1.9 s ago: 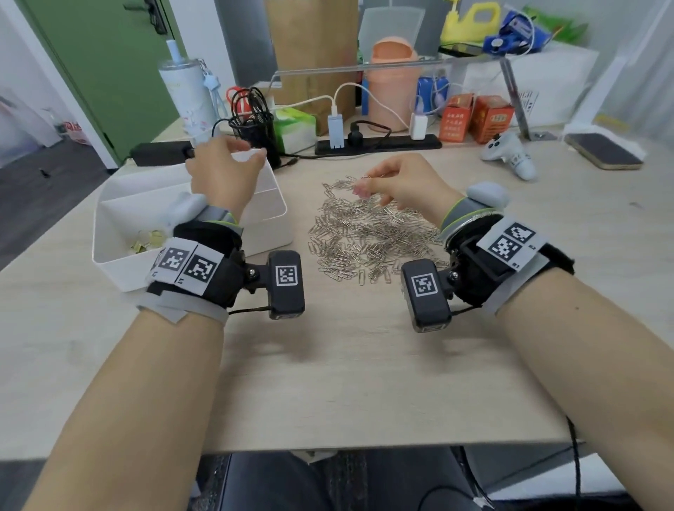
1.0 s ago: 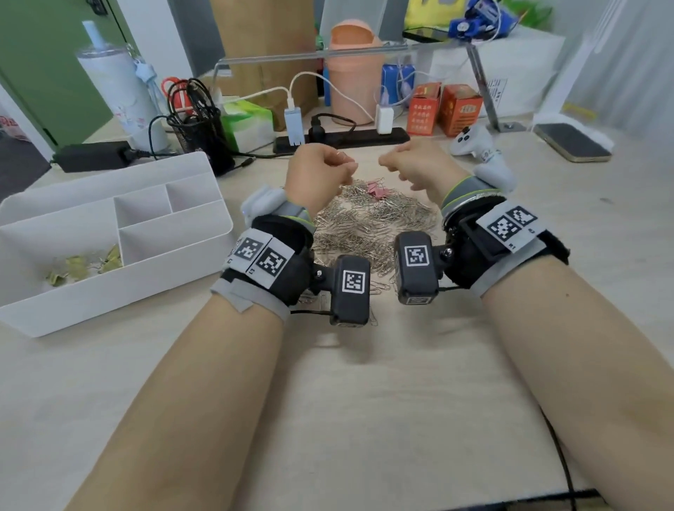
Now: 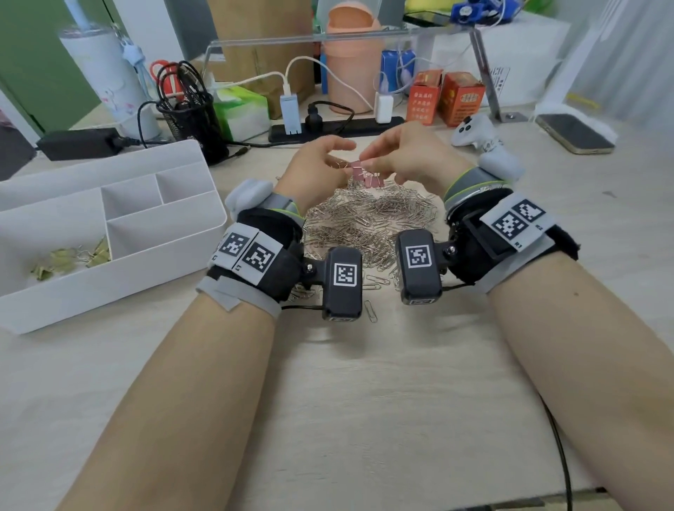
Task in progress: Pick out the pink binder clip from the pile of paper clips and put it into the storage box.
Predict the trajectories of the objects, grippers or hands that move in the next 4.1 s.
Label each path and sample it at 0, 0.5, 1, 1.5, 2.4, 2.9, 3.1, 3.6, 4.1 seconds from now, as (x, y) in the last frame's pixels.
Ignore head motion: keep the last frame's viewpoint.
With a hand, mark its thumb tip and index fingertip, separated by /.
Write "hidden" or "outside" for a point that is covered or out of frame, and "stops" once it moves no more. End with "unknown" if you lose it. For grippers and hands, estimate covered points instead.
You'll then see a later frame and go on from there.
pink binder clip: (363, 176) (364, 190) (370, 170) (377, 164) (266, 178) (183, 175) hidden hidden hidden
left hand: (354, 170)/(354, 146) (353, 175)/(356, 176) (360, 188)/(364, 179) (350, 167)/(364, 168) (263, 162)/(255, 162) (190, 171)/(181, 167) (179, 178)/(167, 163) (213, 204)/(210, 215) (243, 197)/(243, 195)
right hand: (362, 167)/(362, 163) (358, 177)/(366, 171) (368, 150)/(370, 153) (383, 155)/(371, 163) (273, 177)/(278, 170) (193, 159)/(183, 155) (181, 172)/(177, 163) (243, 190)/(244, 192) (330, 176)/(325, 177)

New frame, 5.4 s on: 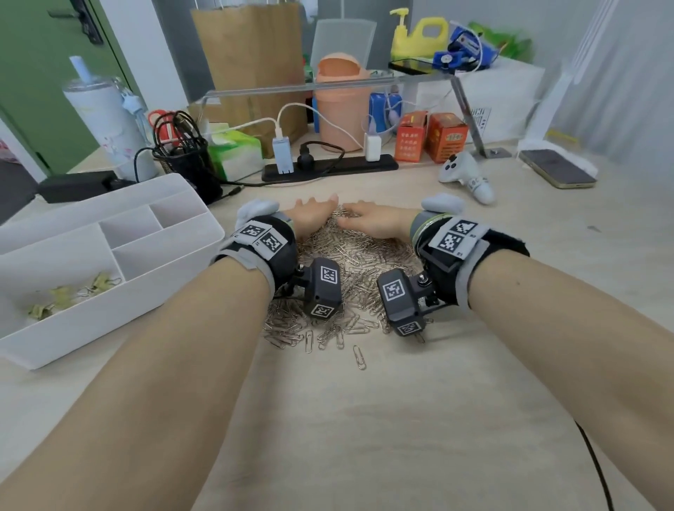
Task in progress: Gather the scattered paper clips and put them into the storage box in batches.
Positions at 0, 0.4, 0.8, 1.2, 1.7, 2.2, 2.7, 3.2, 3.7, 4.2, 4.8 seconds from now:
white compartment storage box: (103, 263) (103, 263) (103, 263) (103, 263) (103, 263) (103, 263) (103, 265) (159, 245) (181, 243) (186, 249) (186, 249)
pile of silver paper clips: (353, 272) (362, 288) (357, 300) (351, 288) (342, 292) (351, 314) (345, 308) (346, 308) (346, 312) (341, 317) (347, 317)
left hand: (336, 198)/(315, 199) (331, 232)/(328, 226) (343, 253)/(338, 248) (299, 239)/(289, 234) (334, 238)/(314, 236) (336, 257)/(325, 254) (208, 257)/(200, 246) (263, 251)/(254, 228) (296, 267)/(275, 223) (311, 285)/(291, 296) (325, 268)/(310, 267)
right hand: (333, 222)/(347, 209) (333, 260)/(332, 228) (340, 280)/(336, 257) (374, 244)/(399, 220) (320, 263)/(324, 244) (331, 289)/(328, 274) (407, 254)/(412, 239) (375, 279)/(393, 254) (363, 284)/(379, 254) (359, 308)/(392, 278) (340, 280)/(357, 266)

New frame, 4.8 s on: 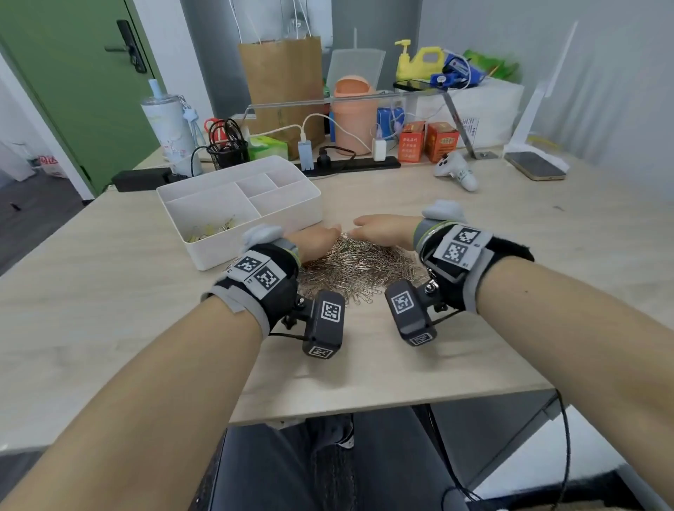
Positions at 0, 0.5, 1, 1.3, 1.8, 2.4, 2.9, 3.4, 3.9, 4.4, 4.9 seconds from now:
white compartment storage box: (240, 210) (238, 209) (248, 207) (251, 208) stops
bunch of silver paper clips: hidden hidden hidden hidden (348, 260) (348, 249) (348, 237) (328, 211) (299, 183) hidden hidden
left hand: (340, 226)/(328, 231) (309, 218)/(292, 198) (290, 219)/(294, 223) (328, 239)/(307, 222) (345, 283)/(330, 255) (343, 254)/(340, 242) (345, 253)/(340, 245) (322, 228)/(320, 222) (296, 198)/(294, 195) (290, 199)/(296, 200) (299, 211)/(308, 208)
right hand: (351, 234)/(364, 230) (350, 242)/(353, 231) (328, 260)/(329, 250) (354, 245)/(371, 223) (352, 282)/(361, 246) (354, 260)/(358, 245) (348, 250)/(352, 235) (328, 225)/(329, 214) (301, 199)/(302, 192) (305, 197)/(297, 193) (361, 217)/(359, 219)

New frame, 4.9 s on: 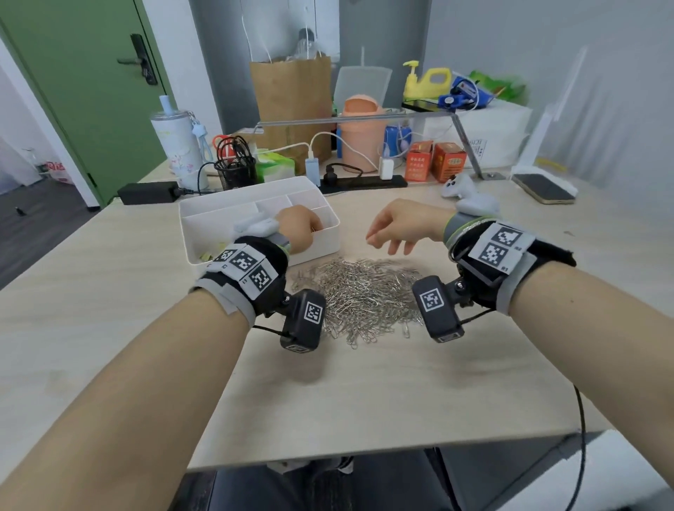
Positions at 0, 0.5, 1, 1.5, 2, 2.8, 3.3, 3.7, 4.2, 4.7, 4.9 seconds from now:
white compartment storage box: (259, 224) (307, 217) stops
bunch of silver paper clips: hidden hidden hidden hidden (360, 279) (357, 258) (352, 205) (342, 226) stops
left hand: (306, 232)/(315, 228) (351, 230)/(365, 223) (343, 264)/(339, 261) (361, 322)/(335, 281) (355, 296)/(349, 278) (354, 265)/(351, 253) (347, 211)/(346, 201) (350, 213)/(347, 214) (352, 214)/(354, 214) (318, 278)/(315, 275) (333, 296)/(315, 274)
right hand: (369, 240)/(367, 241) (393, 267)/(398, 255) (374, 288)/(385, 265) (381, 318)/(387, 273) (363, 296)/(369, 265) (365, 258)/(370, 250) (358, 204)/(360, 201) (359, 211)/(357, 210) (368, 235)/(369, 233) (343, 290)/(345, 270) (356, 290)/(362, 260)

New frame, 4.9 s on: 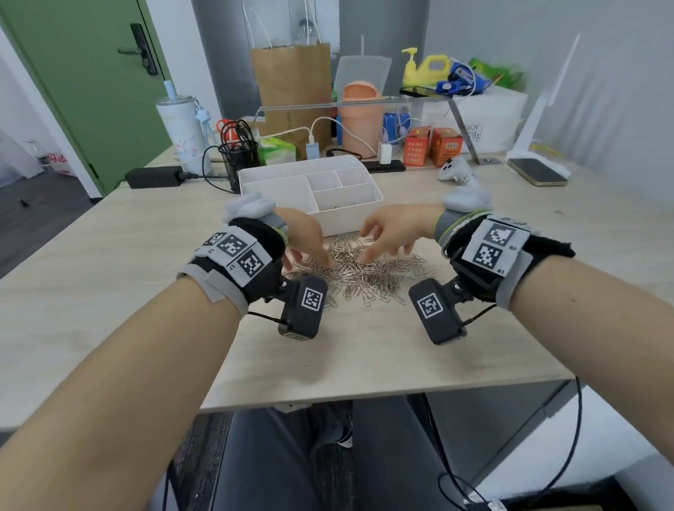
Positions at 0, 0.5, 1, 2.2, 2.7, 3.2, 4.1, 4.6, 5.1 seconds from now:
bunch of silver paper clips: hidden (352, 257) (350, 243) (347, 176) (343, 203) hidden hidden hidden hidden
left hand: (334, 266)/(317, 249) (350, 281)/(331, 256) (344, 253)/(339, 243) (344, 185)/(344, 184) (344, 188)/(348, 189) (349, 242)/(352, 241) (312, 259)/(309, 261) (316, 303)/(314, 266) (352, 280)/(342, 260)
right hand: (356, 260)/(361, 236) (356, 275)/(353, 241) (355, 252)/(356, 237) (355, 183)/(354, 176) (359, 189)/(356, 188) (369, 248)/(364, 239) (369, 264)/(381, 254) (377, 296)/(384, 241) (359, 279)/(358, 244)

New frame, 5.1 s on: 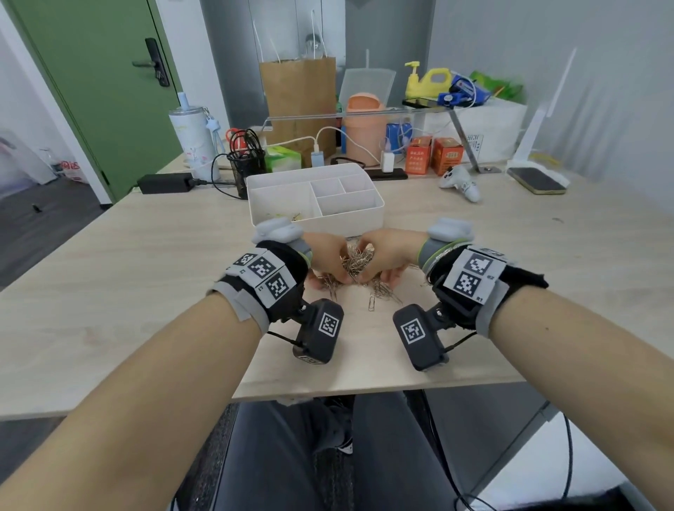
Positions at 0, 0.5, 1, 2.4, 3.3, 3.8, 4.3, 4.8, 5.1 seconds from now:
bunch of silver paper clips: (357, 259) (356, 256) (356, 236) (351, 204) (346, 209) (346, 209) (346, 209) (346, 209) hidden
bunch of silver paper clips: hidden hidden hidden hidden hidden hidden (356, 265) (354, 254) (352, 236)
left hand: (353, 282)/(344, 263) (351, 265)/(347, 254) (351, 244)/(348, 237) (347, 204)/(348, 201) (352, 239)/(355, 242) (348, 270)/(333, 241) (354, 286)/(338, 263) (347, 263)/(345, 252) (349, 248)/(342, 245)
right hand: (360, 281)/(360, 248) (358, 266)/(357, 248) (358, 242)/(362, 235) (356, 199)/(350, 197) (367, 245)/(363, 238) (368, 261)/(378, 242) (356, 292)/(357, 252) (356, 265)/(354, 249) (357, 253)/(358, 243)

